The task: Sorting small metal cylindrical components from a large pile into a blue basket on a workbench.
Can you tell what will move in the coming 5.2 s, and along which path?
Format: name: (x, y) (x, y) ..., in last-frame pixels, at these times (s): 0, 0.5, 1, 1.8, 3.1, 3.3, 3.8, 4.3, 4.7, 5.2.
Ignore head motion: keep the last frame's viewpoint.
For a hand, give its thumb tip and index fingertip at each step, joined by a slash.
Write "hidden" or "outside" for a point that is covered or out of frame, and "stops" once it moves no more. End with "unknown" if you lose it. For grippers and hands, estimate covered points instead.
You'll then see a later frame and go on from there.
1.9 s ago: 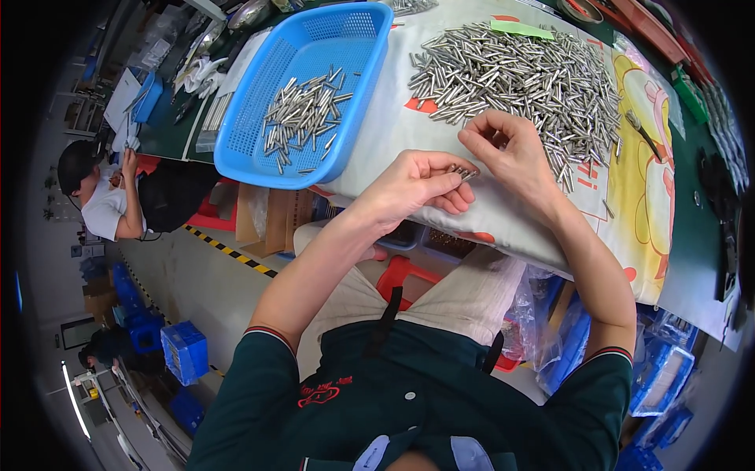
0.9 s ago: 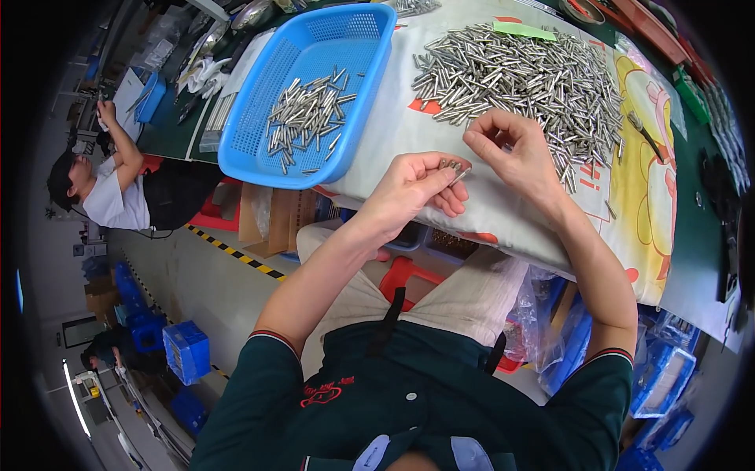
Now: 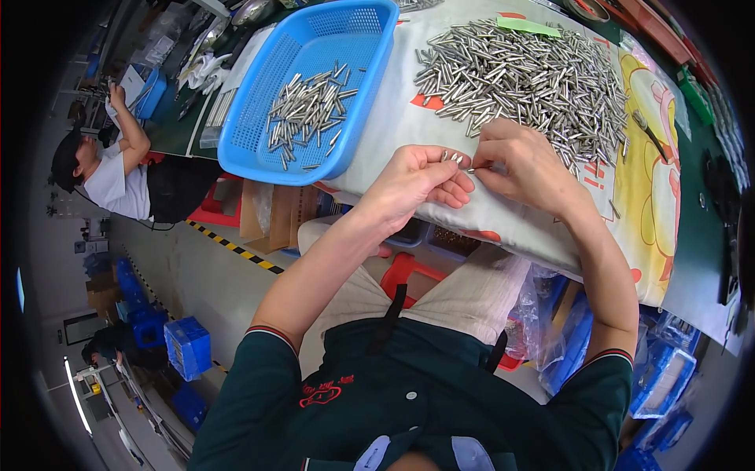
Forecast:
bunch of small metal pins: (455, 160) (461, 151) (304, 77) hidden hidden hidden hidden hidden hidden hidden
left hand: (453, 160)/(467, 165) (460, 141)/(476, 144) (304, 85)/(311, 72) (445, 151)/(453, 138) (428, 155)/(431, 149) (432, 159)/(433, 151) (432, 146)/(431, 140) (472, 107)/(473, 99) (468, 113)/(470, 105) (469, 115)/(470, 105)
right hand: (486, 172)/(483, 162) (474, 145)/(471, 137) (515, 92)/(511, 95) (490, 144)/(491, 140) (477, 147)/(482, 145) (478, 144)/(478, 144) (471, 138)/(471, 137) (484, 109)/(487, 101) (477, 114)/(484, 105) (479, 113)/(476, 94)

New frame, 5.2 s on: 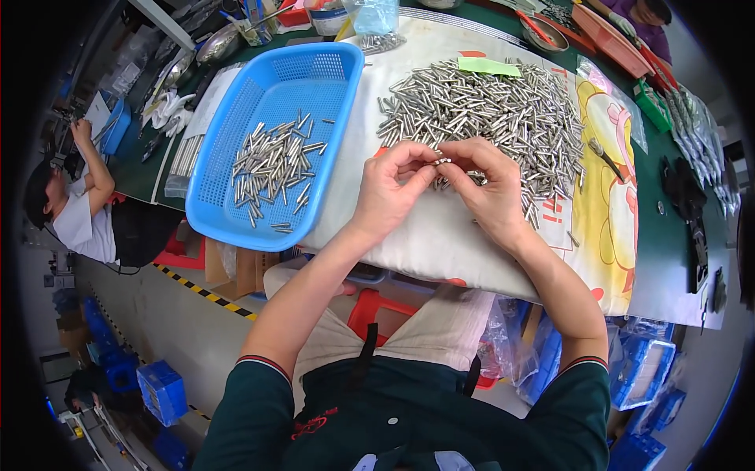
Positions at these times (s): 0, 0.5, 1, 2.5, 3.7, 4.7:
bunch of small metal pins: (441, 161) (440, 170) (438, 169) (472, 177) (467, 179) (425, 202)
left hand: (432, 169)/(432, 159) (431, 173)/(432, 161) (437, 176)/(431, 161) (468, 188)/(482, 170) (467, 192)/(481, 177) (416, 183)/(434, 192)
right hand: (442, 168)/(440, 149) (438, 176)/(443, 165) (439, 174)/(444, 164) (451, 153)/(473, 186) (436, 176)/(464, 196) (445, 172)/(444, 178)

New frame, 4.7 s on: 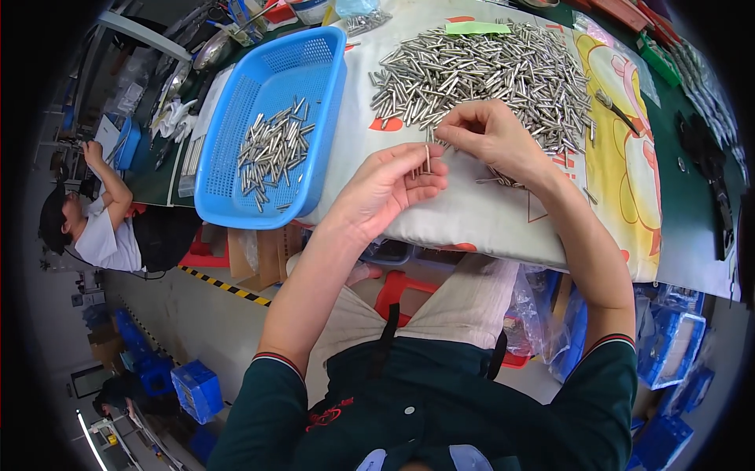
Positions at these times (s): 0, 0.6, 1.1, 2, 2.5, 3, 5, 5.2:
left hand: (409, 144)/(431, 152) (278, 118)/(271, 103) (426, 154)/(425, 138) (413, 148)/(418, 136) (409, 148)/(411, 143) (410, 145)/(415, 138) (420, 132)/(431, 130) (420, 133)/(432, 131)
right hand: (440, 132)/(442, 140) (473, 139)/(474, 135) (457, 154)/(454, 143) (459, 136)/(452, 127) (459, 150)/(455, 144) (453, 168)/(456, 164) (435, 137)/(445, 137) (434, 139)/(447, 140)

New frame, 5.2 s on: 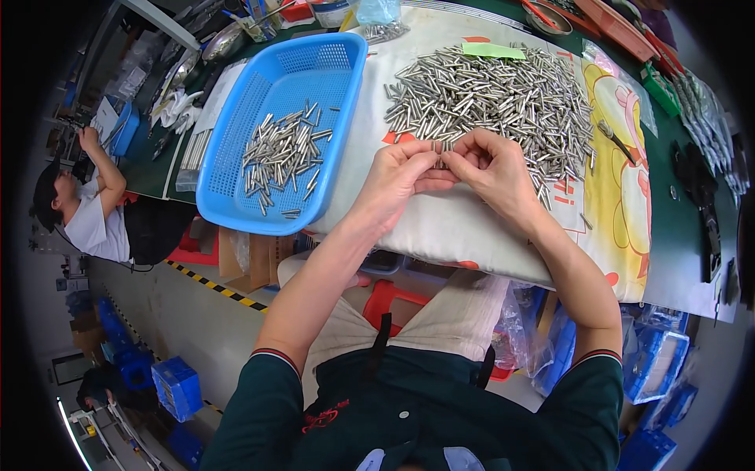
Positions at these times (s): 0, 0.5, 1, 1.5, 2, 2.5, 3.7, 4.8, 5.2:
bunch of small metal pins: (441, 152) (445, 155) (447, 166) (454, 184) (467, 167) (466, 179) (434, 162) stops
left hand: (432, 152)/(443, 151) (436, 155)/(447, 153) (447, 166)/(452, 157) (449, 179)/(448, 142) (451, 175)/(447, 132) (459, 185)/(488, 171) (427, 166)/(437, 158) (432, 174)/(438, 177) (432, 173)/(441, 178)
right hand: (445, 159)/(456, 161) (450, 154)/(457, 158) (450, 156)/(451, 154) (451, 168)/(455, 176) (463, 151)/(464, 164) (460, 162)/(454, 167) (447, 162)/(445, 169) (448, 167)/(446, 177) (448, 168)/(445, 178)

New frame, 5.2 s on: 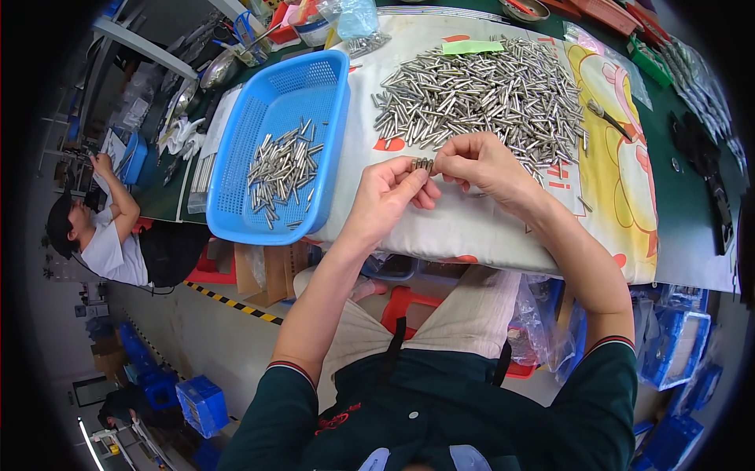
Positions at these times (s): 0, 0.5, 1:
right hand: (435, 166)/(435, 176) (447, 135)/(445, 143) (451, 127)/(451, 136)

